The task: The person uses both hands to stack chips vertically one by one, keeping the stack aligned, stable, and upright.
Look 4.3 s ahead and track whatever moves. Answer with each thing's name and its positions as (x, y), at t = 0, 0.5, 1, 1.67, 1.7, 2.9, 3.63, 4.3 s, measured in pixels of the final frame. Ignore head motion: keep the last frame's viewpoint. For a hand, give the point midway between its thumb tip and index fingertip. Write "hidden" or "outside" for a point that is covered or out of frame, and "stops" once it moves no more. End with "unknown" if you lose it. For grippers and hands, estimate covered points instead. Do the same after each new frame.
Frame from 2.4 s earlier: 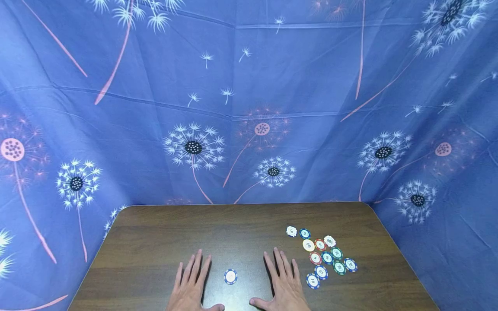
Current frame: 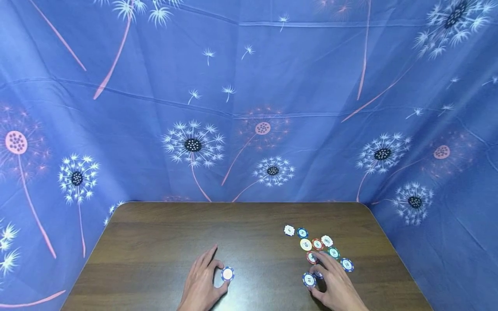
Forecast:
dark blue and white poker chip: (309, 280) (305, 279) (268, 279) (240, 274) (239, 274) (231, 272) stops
right hand: (316, 286) (312, 286) (275, 284) (246, 280) (245, 280) (243, 277) (239, 279) (267, 270)

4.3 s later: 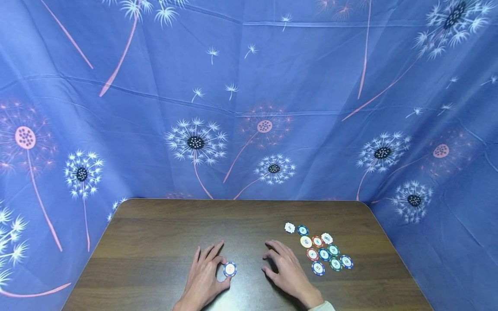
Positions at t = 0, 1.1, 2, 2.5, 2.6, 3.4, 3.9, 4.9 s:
white poker chip: (289, 228) (289, 228) (289, 228) (289, 232) (288, 233) (267, 257) (250, 268) (232, 267)
right hand: (268, 266) (297, 231) (297, 233) (297, 238) (297, 239) (274, 262) (257, 273) (240, 268)

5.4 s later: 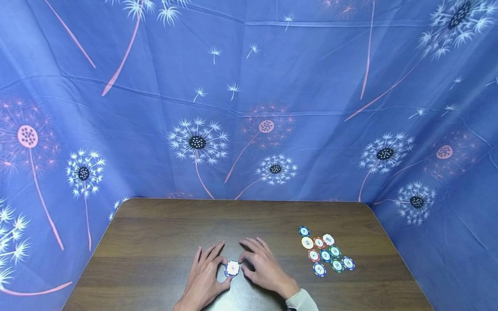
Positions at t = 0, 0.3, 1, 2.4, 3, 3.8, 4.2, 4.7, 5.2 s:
right hand: (245, 268) (244, 269) (242, 271) (313, 277) (328, 274) (327, 276) (327, 276) stops

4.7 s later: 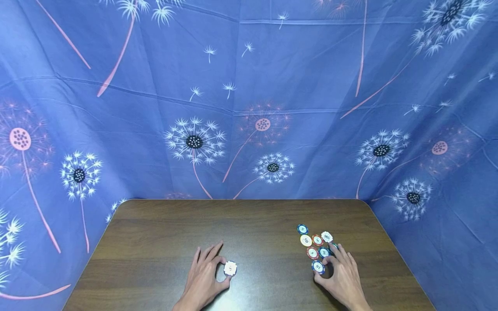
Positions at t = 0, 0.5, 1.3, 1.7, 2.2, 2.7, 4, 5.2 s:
dark blue and white poker chip: (318, 268) (319, 270) (313, 277) (302, 277) (281, 271) (262, 267) (234, 266) (230, 268)
right hand: (326, 273) (327, 277) (321, 284) (310, 284) (289, 277) (268, 274) (241, 268) (242, 269)

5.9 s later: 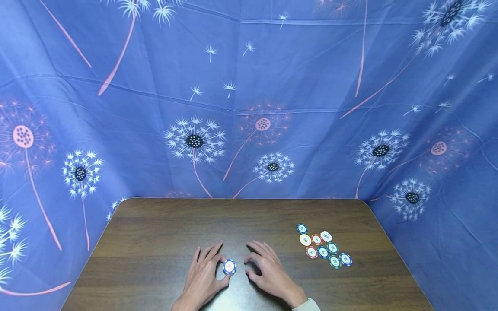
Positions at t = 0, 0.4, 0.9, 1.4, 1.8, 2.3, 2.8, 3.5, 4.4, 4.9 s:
teal-blue poker chip: (302, 228) (302, 228) (302, 228) (302, 228) (302, 228) (302, 228) (302, 228) (302, 228) (299, 229) (289, 237)
right hand: (251, 271) (269, 272) (289, 277) (308, 252) (310, 233) (310, 233) (310, 234) (308, 235) (306, 235) (297, 243)

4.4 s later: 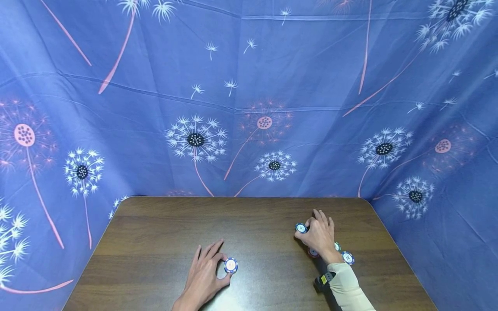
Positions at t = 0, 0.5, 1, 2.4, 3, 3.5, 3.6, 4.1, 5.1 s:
teal-blue poker chip: (301, 228) (290, 236) (280, 248) (233, 264) stops
right hand: (308, 234) (298, 241) (287, 253) (240, 270) (237, 269) (246, 262) (253, 263) (283, 266) (314, 241)

